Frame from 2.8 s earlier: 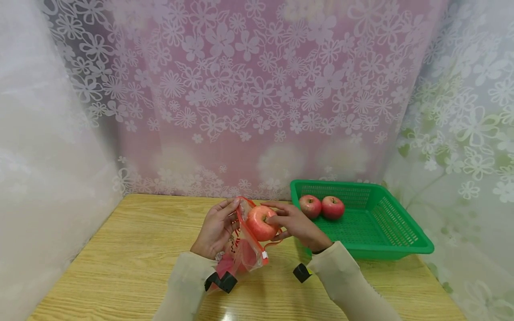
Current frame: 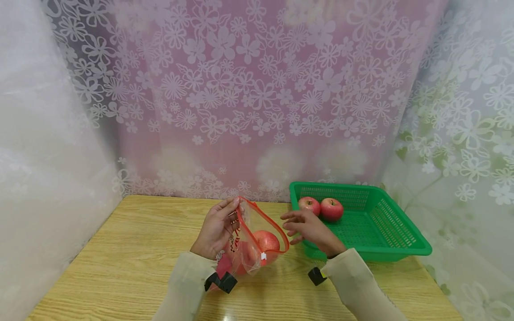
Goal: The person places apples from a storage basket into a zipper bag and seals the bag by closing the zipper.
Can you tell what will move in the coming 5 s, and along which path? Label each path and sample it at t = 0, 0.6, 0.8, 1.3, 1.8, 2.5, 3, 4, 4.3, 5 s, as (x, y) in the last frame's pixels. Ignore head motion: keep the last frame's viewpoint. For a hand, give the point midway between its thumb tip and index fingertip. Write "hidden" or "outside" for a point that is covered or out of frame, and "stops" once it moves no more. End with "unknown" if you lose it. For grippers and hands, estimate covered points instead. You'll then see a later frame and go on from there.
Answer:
clear zipper bag with red rim: (250, 241) (250, 241) (250, 241) (249, 242) (249, 240) (252, 234) (257, 228) (252, 237) (253, 238) (253, 241)
red apple: (266, 245) (266, 245) (266, 245) (266, 245) (267, 245) (271, 232) (252, 218) (236, 229) (237, 228) (238, 237)
left hand: (244, 200) (245, 200) (244, 200) (244, 200) (238, 196) (227, 190) (225, 189) (227, 192) stops
right hand: (287, 220) (286, 233) (286, 236) (288, 242) (290, 236) (295, 211) (297, 193) (293, 205) (293, 206) (293, 210)

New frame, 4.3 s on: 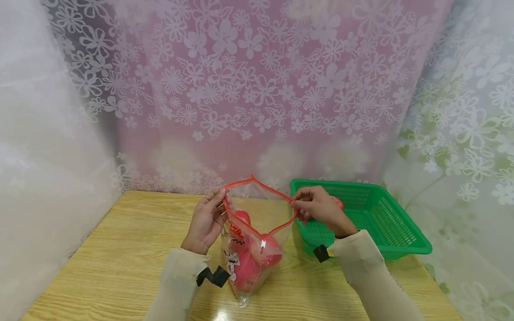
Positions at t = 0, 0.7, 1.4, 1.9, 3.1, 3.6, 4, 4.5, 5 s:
right hand: (295, 205) (294, 209) (298, 210) (300, 211) (311, 197) (320, 191) (330, 189) (341, 189) (350, 192)

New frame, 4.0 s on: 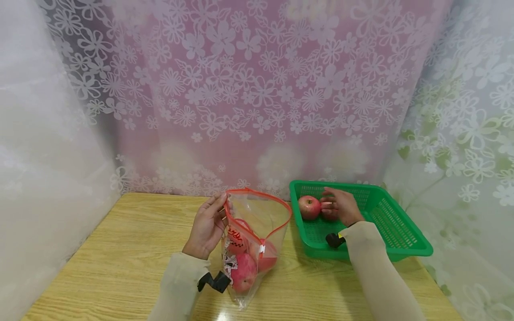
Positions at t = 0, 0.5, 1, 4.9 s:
right hand: (329, 190) (341, 190) (350, 193) (346, 200)

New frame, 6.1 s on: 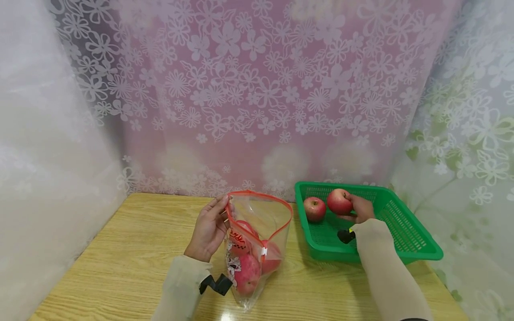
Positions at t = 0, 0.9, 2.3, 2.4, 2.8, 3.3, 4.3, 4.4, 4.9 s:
red apple: hidden (336, 201) (323, 198) (321, 198) (314, 195) (301, 193) (279, 200) (278, 200) (274, 205)

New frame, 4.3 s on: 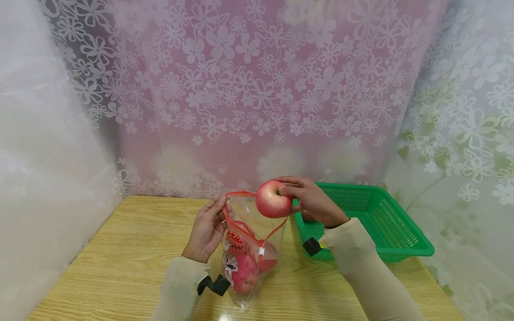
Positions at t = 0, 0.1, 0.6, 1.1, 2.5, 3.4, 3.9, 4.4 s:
red apple: (274, 199) (273, 200) (270, 204) (269, 209) (267, 232) stops
right hand: (279, 184) (278, 185) (273, 189) (270, 195) (297, 180) (301, 179) (307, 178) (314, 180)

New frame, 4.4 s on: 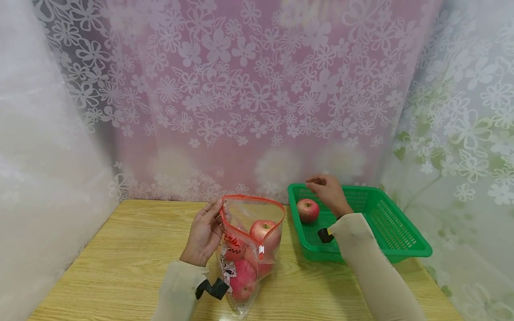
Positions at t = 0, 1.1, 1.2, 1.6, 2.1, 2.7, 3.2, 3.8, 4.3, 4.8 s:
right hand: (311, 182) (316, 187) (316, 188) (319, 188) (321, 191) (320, 196) (320, 200) (315, 203) stops

